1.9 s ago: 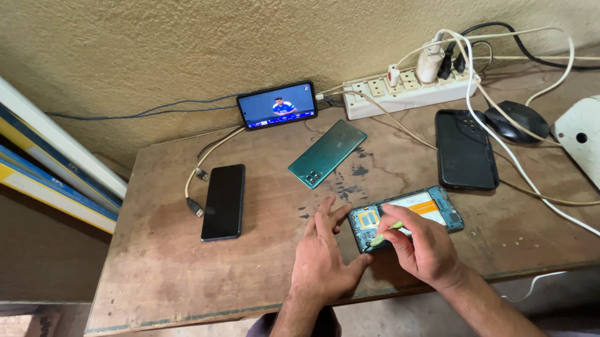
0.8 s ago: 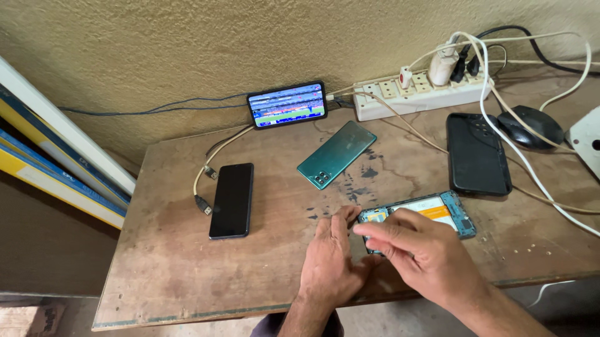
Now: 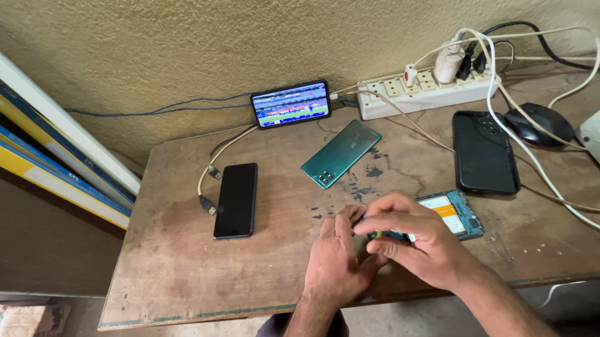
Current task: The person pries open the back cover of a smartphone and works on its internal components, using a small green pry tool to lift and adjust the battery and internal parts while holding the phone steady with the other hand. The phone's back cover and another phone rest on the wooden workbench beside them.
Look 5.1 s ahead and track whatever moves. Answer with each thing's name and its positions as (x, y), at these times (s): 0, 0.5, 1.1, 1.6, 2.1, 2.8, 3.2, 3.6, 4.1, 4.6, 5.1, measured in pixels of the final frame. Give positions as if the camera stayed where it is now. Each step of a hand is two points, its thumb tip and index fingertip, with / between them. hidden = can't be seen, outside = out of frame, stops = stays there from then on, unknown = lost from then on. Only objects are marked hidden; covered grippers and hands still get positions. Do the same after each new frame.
small green screwdriver: (376, 234) (381, 241) (383, 238) (386, 240) (490, 182) (459, 195) stops
left hand: (384, 261)/(357, 207) (370, 260)/(359, 205) (377, 264)/(368, 223) (376, 254)/(376, 242) (374, 248)/(371, 243) (362, 249)/(360, 239) (360, 251)/(360, 249) (366, 245)/(364, 244) (367, 246)/(363, 241) (376, 253)/(368, 242) (376, 254)/(366, 244)
right hand: (375, 244)/(361, 226) (387, 243)/(370, 231) (392, 239)/(381, 235) (394, 243)/(382, 234) (509, 176)/(524, 163) (476, 180)/(480, 162) stops

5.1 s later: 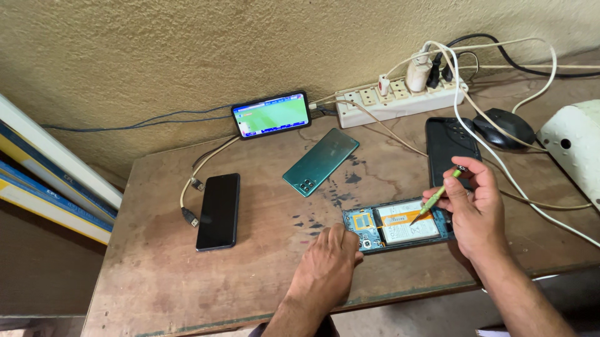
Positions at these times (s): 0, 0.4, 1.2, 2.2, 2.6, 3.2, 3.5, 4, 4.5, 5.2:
small green screwdriver: (438, 195) (438, 195) (393, 215) (381, 219) (375, 220) (370, 217) (360, 216) (358, 220) (362, 219) (405, 204)
left hand: (361, 258)/(351, 249) (363, 257)/(353, 248) (364, 254)/(354, 242) (362, 250)/(345, 234) (362, 249)/(351, 229) (362, 247)/(349, 229) (362, 247)/(347, 232) (361, 248)/(348, 229) (351, 245)/(351, 232) (354, 247)/(355, 239)
right hand: (449, 180)/(454, 162) (447, 180)/(454, 161) (392, 219)/(407, 182) (380, 222)/(393, 197) (371, 223)/(382, 199) (369, 219)/(374, 193) (360, 220)/(356, 195) (361, 221)/(351, 205) (367, 219)/(354, 204) (416, 198)/(426, 171)

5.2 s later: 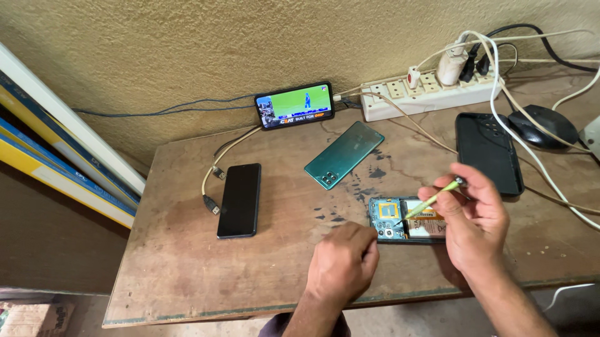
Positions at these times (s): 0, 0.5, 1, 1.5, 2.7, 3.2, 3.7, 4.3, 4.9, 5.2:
small green screwdriver: (428, 202) (425, 199) (426, 199) (424, 200) (433, 194) (406, 219) (398, 225) (384, 224) stops
left hand: (373, 244)/(374, 235) (366, 246)/(366, 244) (374, 241)/(368, 240) (380, 249)/(370, 243) (365, 215)/(364, 215) (372, 257)/(364, 221) (373, 255)/(373, 238) (374, 254)/(370, 227) (373, 253)/(369, 236) (374, 249)/(371, 240)
right hand: (440, 196)/(452, 169) (438, 191)/(455, 162) (436, 191)/(453, 163) (434, 192)/(452, 163) (443, 189)/(461, 162) (412, 218)/(415, 192) (404, 223)/(407, 197) (377, 234)/(372, 207) (384, 230)/(368, 214) (387, 226)/(370, 206)

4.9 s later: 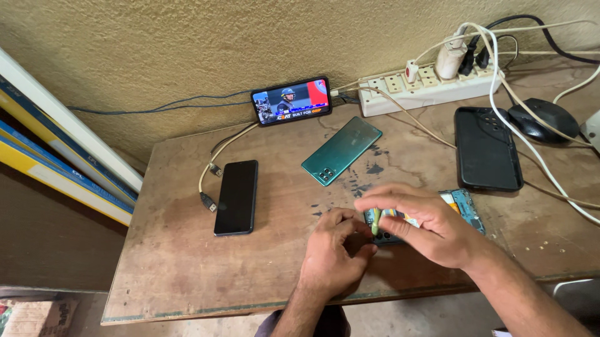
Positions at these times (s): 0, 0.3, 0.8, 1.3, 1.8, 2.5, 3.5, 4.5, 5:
small green screwdriver: (376, 222) (380, 223) (447, 196) (445, 196) (440, 196) (439, 196) stops
opened smartphone with exposed battery: (423, 216) (423, 217) (420, 219) (420, 219) (417, 222) (418, 220) (416, 223) (412, 225) (412, 227)
left hand: (371, 249)/(367, 232) (372, 246)/(369, 236) (370, 245)/(370, 239) (368, 244)/(360, 239) (361, 250)/(356, 241) (362, 253)/(361, 245) (358, 253)/(357, 242) (364, 256)/(359, 246) (367, 191)/(361, 188)
right hand: (382, 227)/(365, 211) (385, 222)/(368, 202) (474, 178)/(483, 155) (468, 179)/(478, 158) (460, 181)/(471, 157) (461, 180)/(473, 157) (458, 181)/(468, 156) stops

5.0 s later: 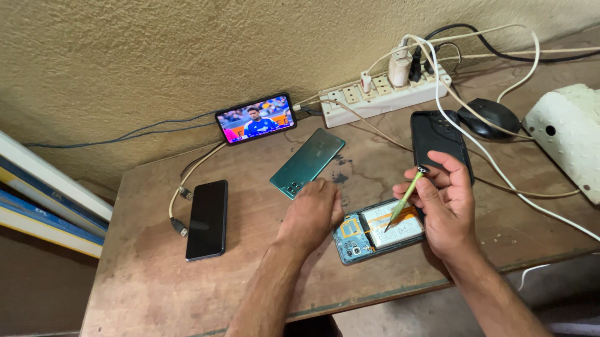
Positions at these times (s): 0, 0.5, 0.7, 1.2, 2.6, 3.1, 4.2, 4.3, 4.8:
small green screwdriver: (405, 198) (406, 197) (405, 197) (384, 192) (373, 196) (370, 198) (406, 183) stops
left hand: (341, 198)/(335, 195) (340, 215)/(334, 201) (362, 263)/(334, 205) (366, 263)/(339, 204) (369, 263)/(343, 202) (369, 263)/(342, 201) (356, 218)/(351, 221) (354, 217)/(352, 219) (361, 224)/(361, 221)
right hand: (421, 181)/(430, 156) (422, 181)/(430, 157) (418, 186)/(429, 158) (385, 190)/(392, 167) (371, 197)/(369, 170) (370, 199)/(359, 178) (417, 172)/(428, 146) stops

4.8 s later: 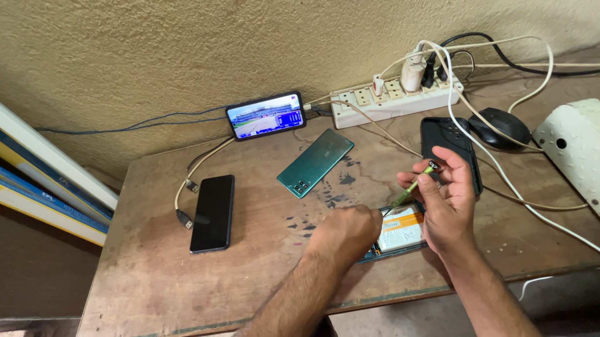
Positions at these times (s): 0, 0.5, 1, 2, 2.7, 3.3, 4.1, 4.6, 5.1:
small green screwdriver: (411, 189) (411, 189) (410, 189) (397, 197) (390, 201) (390, 200) (391, 202) stops
left hand: (364, 227)/(363, 224) (368, 221)/(365, 221) (361, 226)/(355, 221) (355, 224)/(338, 193) (359, 227)/(333, 190) stops
right hand: (421, 177)/(435, 150) (420, 177)/(434, 151) (420, 177)/(433, 151) (402, 188)/(410, 167) (396, 192)/(403, 173) (395, 194)/(402, 175) (395, 196)/(403, 177) (394, 211)/(394, 187) (402, 207)/(399, 184)

